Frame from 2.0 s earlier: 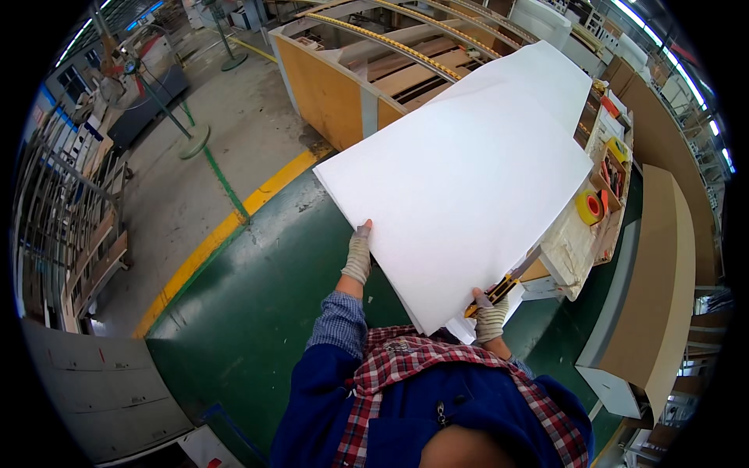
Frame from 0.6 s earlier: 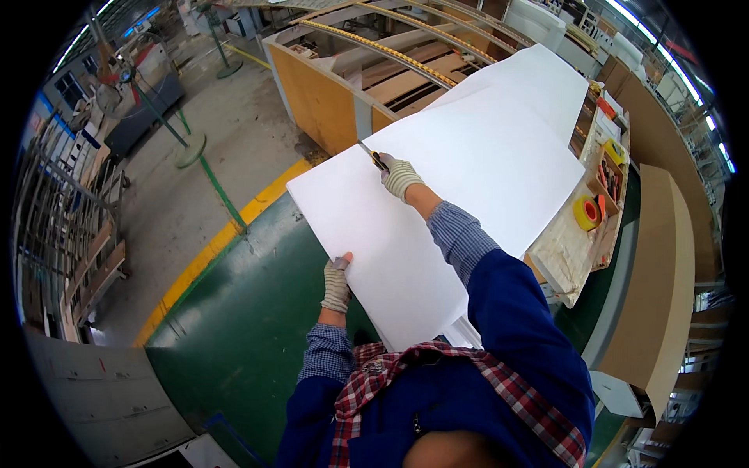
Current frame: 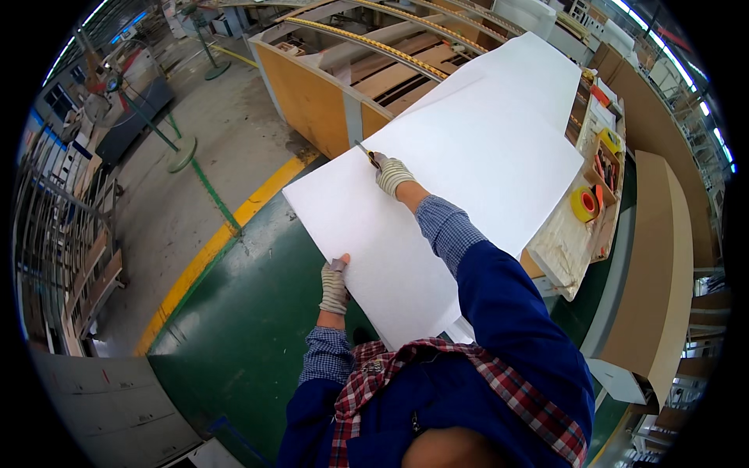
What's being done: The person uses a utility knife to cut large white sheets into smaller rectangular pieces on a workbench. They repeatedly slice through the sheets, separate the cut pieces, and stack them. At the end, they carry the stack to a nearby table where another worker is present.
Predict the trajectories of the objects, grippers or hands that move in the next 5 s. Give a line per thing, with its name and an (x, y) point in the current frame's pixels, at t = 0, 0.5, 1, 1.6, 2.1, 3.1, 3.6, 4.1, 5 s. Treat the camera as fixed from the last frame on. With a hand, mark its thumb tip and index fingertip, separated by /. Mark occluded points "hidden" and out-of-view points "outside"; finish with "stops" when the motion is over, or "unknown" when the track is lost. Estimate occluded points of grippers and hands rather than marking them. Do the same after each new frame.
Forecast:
yellow and black utility knife: (372, 157) (380, 166) (456, 245) (533, 286) (538, 259) (474, 294) (462, 300) (403, 156) (392, 163)
white foam sheet: (439, 187) (445, 192) (444, 208) (445, 215) (483, 181) (434, 209) (436, 220) stops
white rectangular foam pieces: hidden hidden hidden hidden (335, 268) (363, 270) (360, 280) (320, 226) (319, 227)
left hand: (345, 257)/(346, 254) (346, 255)/(347, 251) (348, 250)/(352, 247) (341, 249)/(348, 247) (291, 259)/(299, 255) (345, 229)/(355, 225) (356, 240)/(357, 233) (353, 254)/(356, 253) (351, 256)/(355, 256)
right hand: (380, 169)/(379, 161) (388, 176)/(385, 167) (472, 260)/(462, 243) (517, 296)/(519, 289) (519, 262)/(526, 256) (451, 310)/(456, 295) (446, 322)/(447, 306) (412, 170)/(411, 156) (403, 175)/(397, 168)

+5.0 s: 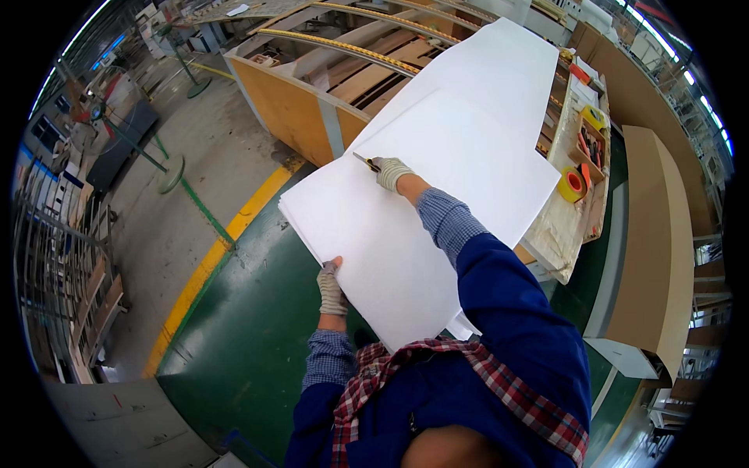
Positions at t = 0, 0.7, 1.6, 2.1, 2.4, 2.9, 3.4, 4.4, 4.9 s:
yellow and black utility knife: (370, 164) (500, 291) (526, 252) (548, 240) (553, 245) (496, 274) (478, 298) (408, 152) (405, 151)
white foam sheet: (415, 213) (425, 212) (453, 168) (471, 157) (469, 169) (419, 179) (432, 218) stops
white rectangular foam pieces: (302, 234) (300, 233) (371, 229) (312, 257) (311, 254) (354, 245) (371, 262) (341, 213) (340, 214)
left hand: (336, 260)/(341, 260) (334, 255)/(346, 251) (325, 252)/(333, 248) (272, 280)/(278, 266) (268, 277)/(274, 264) (336, 223)/(344, 216) (361, 229)/(361, 225) (367, 244)/(365, 241) (366, 245)/(367, 245)
right hand: (381, 175)/(375, 169) (514, 310)/(507, 291) (513, 250)/(518, 233) (530, 245)/(535, 221) (531, 251)/(539, 227) (464, 286)/(480, 263) (450, 308)/(466, 290) (417, 166)/(418, 157) (410, 165)/(413, 155)

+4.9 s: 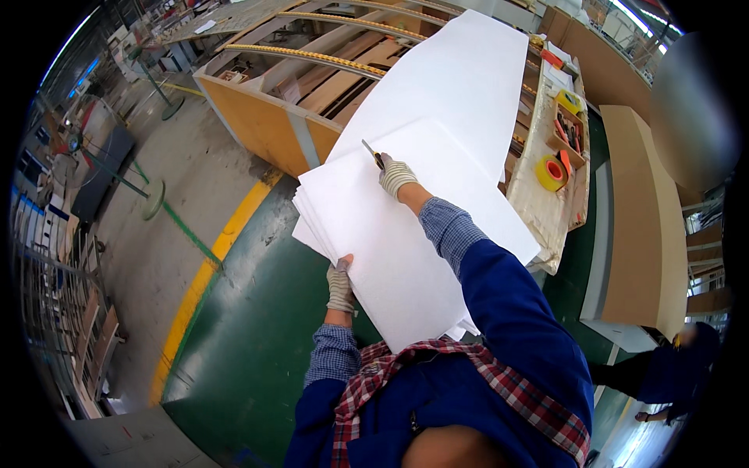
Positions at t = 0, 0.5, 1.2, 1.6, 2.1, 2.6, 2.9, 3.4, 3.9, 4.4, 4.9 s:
yellow and black utility knife: (377, 158) (389, 173) (495, 316) (543, 284) (545, 261) (394, 290) (366, 325) (479, 343) (525, 367) (520, 364) (505, 304)
white foam sheet: (407, 228) (411, 230) (421, 230) (422, 229) (446, 184) (268, 291) (286, 340) (368, 339) (466, 294) (466, 284) (469, 283)
long white foam sheet: (445, 91) (445, 91) (445, 91) (445, 91) (445, 91) (445, 91) (445, 91) (445, 91) (445, 91) (445, 91) (425, 163)
white rectangular foam pieces: (318, 228) (313, 223) (304, 217) (302, 215) (329, 251) (255, 298) (275, 336) (346, 340) (455, 294) (454, 285) (440, 291)
left hand: (347, 257)/(348, 256) (342, 258)/(349, 257) (346, 255)/(356, 252) (341, 252)/(356, 246) (279, 286)/(298, 264) (218, 340)/(230, 311) (243, 368)/(260, 346) (321, 355)/(331, 346) (425, 297)/(413, 288) (404, 287)/(400, 284) (359, 253)/(356, 252)
right hand: (383, 172)/(386, 161) (398, 188)/(395, 175) (507, 337)/(505, 314) (527, 285)/(530, 285) (524, 265)/(534, 260) (370, 304)/(376, 296) (354, 348)/(351, 336) (465, 361)/(468, 354) (508, 378)/(514, 376) (505, 373)/(510, 370) (489, 319)/(494, 316)

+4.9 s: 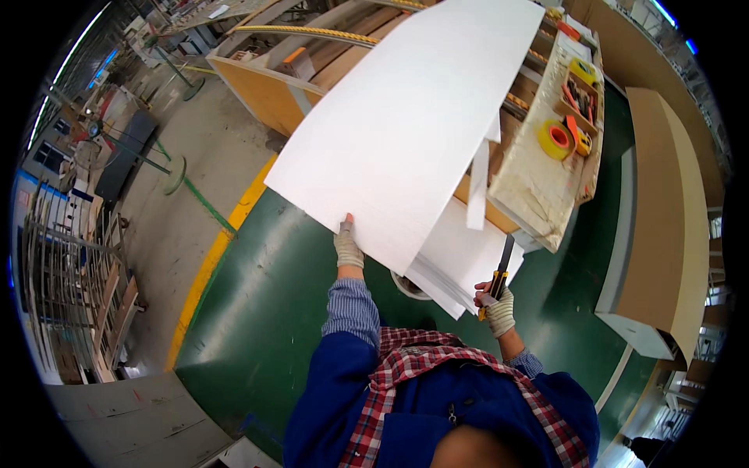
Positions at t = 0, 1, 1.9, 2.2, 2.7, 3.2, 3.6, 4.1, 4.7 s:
yellow and black utility knife: (497, 278) (291, 144) (271, 144) (287, 161) (411, 264) (416, 181) (406, 178) (384, 195) (380, 201)
long white foam sheet: (410, 123) (365, 116) (340, 119) (343, 122) (350, 136) (388, 115) (373, 99) (358, 115) (358, 111)
white rectangular foam pieces: hidden hidden hidden hidden hidden (273, 212) (271, 207) (281, 202) (289, 207)
left hand: (345, 215)/(347, 215) (269, 226)/(277, 231) (259, 220)/(260, 221) (258, 216)/(260, 216) (260, 215)/(264, 215) (246, 217)/(256, 220) (244, 210)/(253, 210) (255, 175)/(274, 176) (270, 171)/(280, 168)
right hand: (479, 293)/(484, 291) (300, 155)/(298, 141) (275, 150)/(278, 144) (296, 167)/(293, 157) (426, 279)/(421, 256) (396, 190)/(407, 184) (385, 189)/(393, 174) (363, 210)/(371, 199) (361, 214)/(370, 205)

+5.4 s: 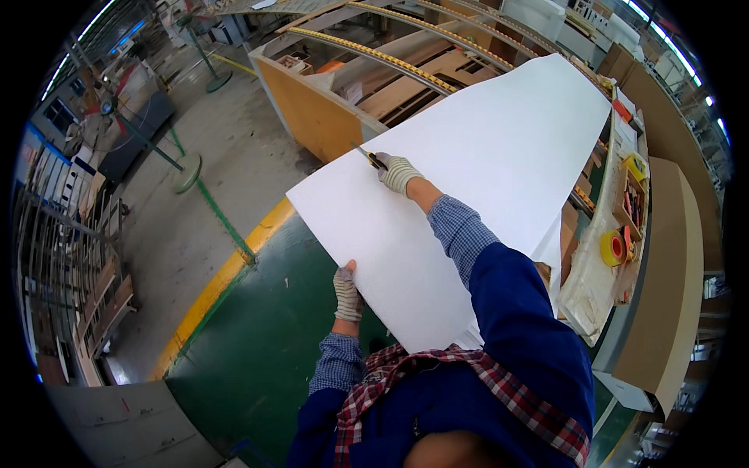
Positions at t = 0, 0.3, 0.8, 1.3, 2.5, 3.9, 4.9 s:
yellow and black utility knife: (373, 159) (373, 166) (468, 260) (550, 279) (505, 276) (379, 146) (532, 329)
long white foam sheet: (468, 170) (467, 174) (464, 195) (470, 191) (450, 178) (470, 172) (462, 191)
white rectangular foam pieces: hidden hidden hidden hidden (360, 266) (314, 232) (317, 236)
left hand: (350, 262)/(360, 260) (350, 263)/(358, 259) (352, 263)/(362, 260) (351, 258)/(363, 252) (325, 227)/(343, 222) (353, 262)/(348, 251) (346, 257)/(355, 248)
right hand: (382, 167)/(375, 157) (381, 177)/(379, 173) (485, 277)/(475, 259) (537, 282)/(538, 279) (475, 286)/(485, 283) (391, 155)/(384, 144) (544, 346)/(539, 326)

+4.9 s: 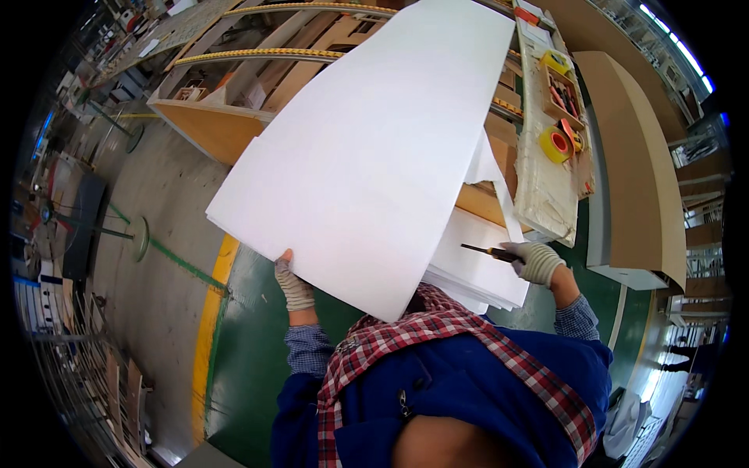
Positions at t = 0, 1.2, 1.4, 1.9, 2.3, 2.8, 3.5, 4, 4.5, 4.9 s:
yellow and black utility knife: (497, 253) (527, 148) (533, 150) (521, 175) (449, 269) (402, 217) (265, 170) (271, 166) (330, 205) (457, 287)
long white foam sheet: (374, 146) (433, 94) (431, 96) (421, 118) (394, 147) (351, 163) (357, 149) (361, 147) (362, 167) (361, 174)
white rectangular foam pieces: (252, 246) (419, 258) (446, 254) (452, 249) (424, 287) stops
left hand: (288, 253)/(295, 241) (387, 270)/(390, 265) (420, 262)/(419, 260) (454, 272)/(446, 284) (285, 233)/(301, 220) (293, 263)/(271, 259) (294, 266)/(273, 264) (295, 266)/(273, 263) (292, 264)/(271, 260) (288, 263)/(267, 258)
right hand: (517, 265)/(504, 247) (504, 155)/(505, 139) (507, 160)/(509, 144) (495, 191)/(500, 174) (424, 279)/(429, 272) (395, 244)/(397, 232) (274, 179)/(270, 166) (280, 174)/(272, 161) (346, 214)/(334, 199) (473, 298)/(461, 278)

